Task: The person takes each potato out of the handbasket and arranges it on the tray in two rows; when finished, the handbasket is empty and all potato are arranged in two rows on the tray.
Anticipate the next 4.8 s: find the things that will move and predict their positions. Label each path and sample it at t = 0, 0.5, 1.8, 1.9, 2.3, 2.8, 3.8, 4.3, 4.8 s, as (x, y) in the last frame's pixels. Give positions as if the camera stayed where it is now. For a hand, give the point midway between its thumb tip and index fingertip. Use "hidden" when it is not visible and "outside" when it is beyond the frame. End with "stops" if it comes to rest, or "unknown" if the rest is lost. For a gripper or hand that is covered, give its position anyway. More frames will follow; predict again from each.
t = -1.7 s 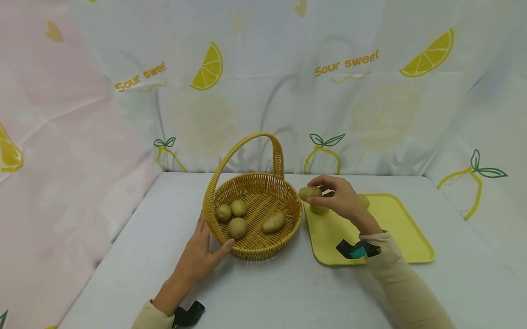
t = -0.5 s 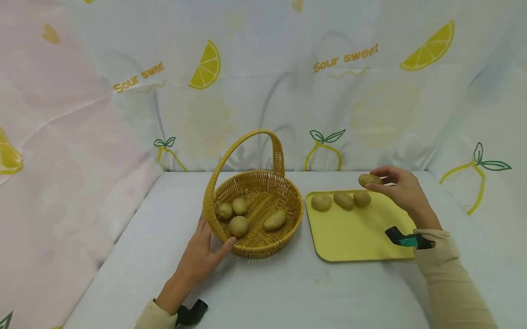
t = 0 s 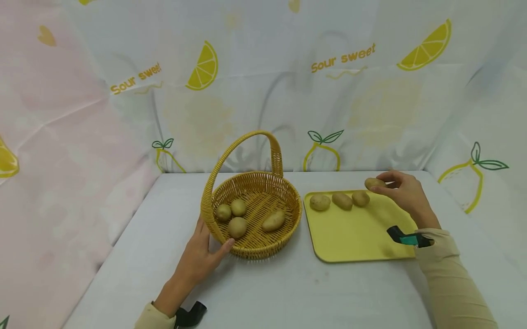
oval potato: (375, 186) (377, 191) (378, 195) stops
right hand: (371, 183) (372, 190) (375, 195) (376, 195) (375, 196) (376, 188) (294, 180) (267, 202) (262, 213)

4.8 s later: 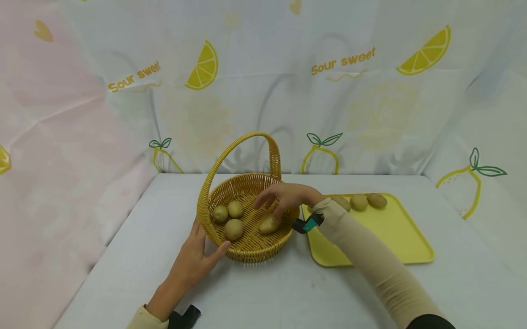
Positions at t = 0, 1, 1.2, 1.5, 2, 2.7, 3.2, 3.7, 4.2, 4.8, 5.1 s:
long potato: (270, 224) (262, 216) (258, 209) (257, 201) (269, 199) (287, 197) (301, 203) (315, 209) (324, 212) (327, 220) (326, 223)
right hand: (259, 215) (256, 217) (252, 209) (252, 202) (262, 200) (281, 199) (295, 205) (309, 209) (320, 213) (321, 220) (320, 223)

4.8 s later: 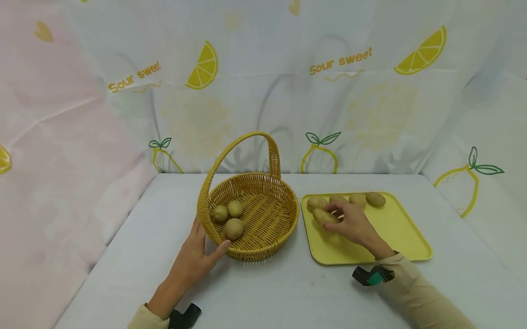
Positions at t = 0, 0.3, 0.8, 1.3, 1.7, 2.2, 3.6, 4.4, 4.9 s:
right hand: (320, 219) (319, 221) (318, 223) (320, 216) (314, 199) (292, 184) (235, 188) (227, 200) (228, 209)

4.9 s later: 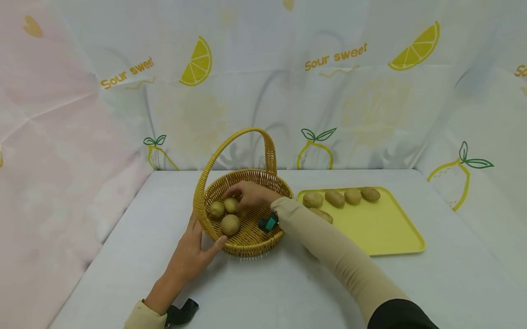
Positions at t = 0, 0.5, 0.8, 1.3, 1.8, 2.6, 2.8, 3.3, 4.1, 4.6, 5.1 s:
round pale potato: (231, 205) (231, 202) (231, 200) (231, 195) (235, 190) (250, 182) (255, 182) (267, 182) (285, 183) (298, 184) (309, 188)
right hand: (224, 205) (223, 204) (223, 201) (223, 196) (227, 191) (243, 183) (247, 182) (259, 181) (279, 184) (292, 185) (303, 189)

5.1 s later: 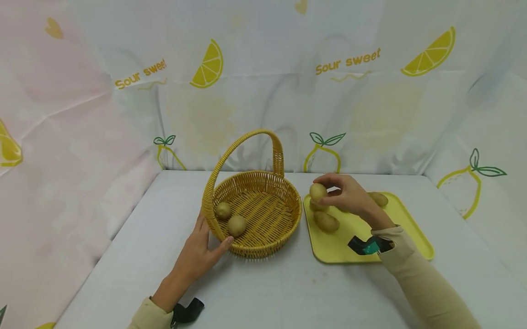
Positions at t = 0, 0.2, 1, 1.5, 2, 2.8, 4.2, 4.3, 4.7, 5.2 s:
round pale potato: (318, 192) (323, 194) (343, 205) (349, 214) (350, 218) (350, 222) hidden hidden (351, 221) (351, 221)
right hand: (312, 192) (317, 195) (336, 205) (342, 212) (344, 218) (344, 221) (277, 188) (271, 188) (250, 189) (230, 196)

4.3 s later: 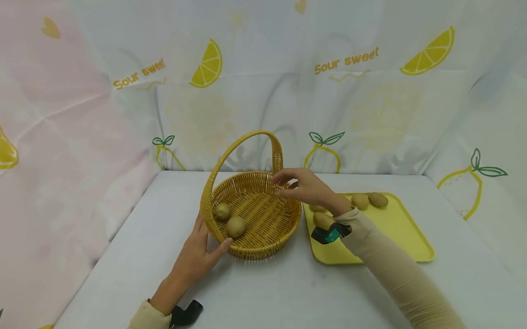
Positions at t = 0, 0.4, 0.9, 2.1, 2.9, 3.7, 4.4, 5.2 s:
small round potato: (222, 211) (222, 211) (222, 211) (221, 216) (225, 207) (232, 196) (246, 192) (263, 189)
right hand: (270, 189) (249, 189) (229, 197) (216, 214) (217, 208) (224, 198) (238, 193) (257, 190)

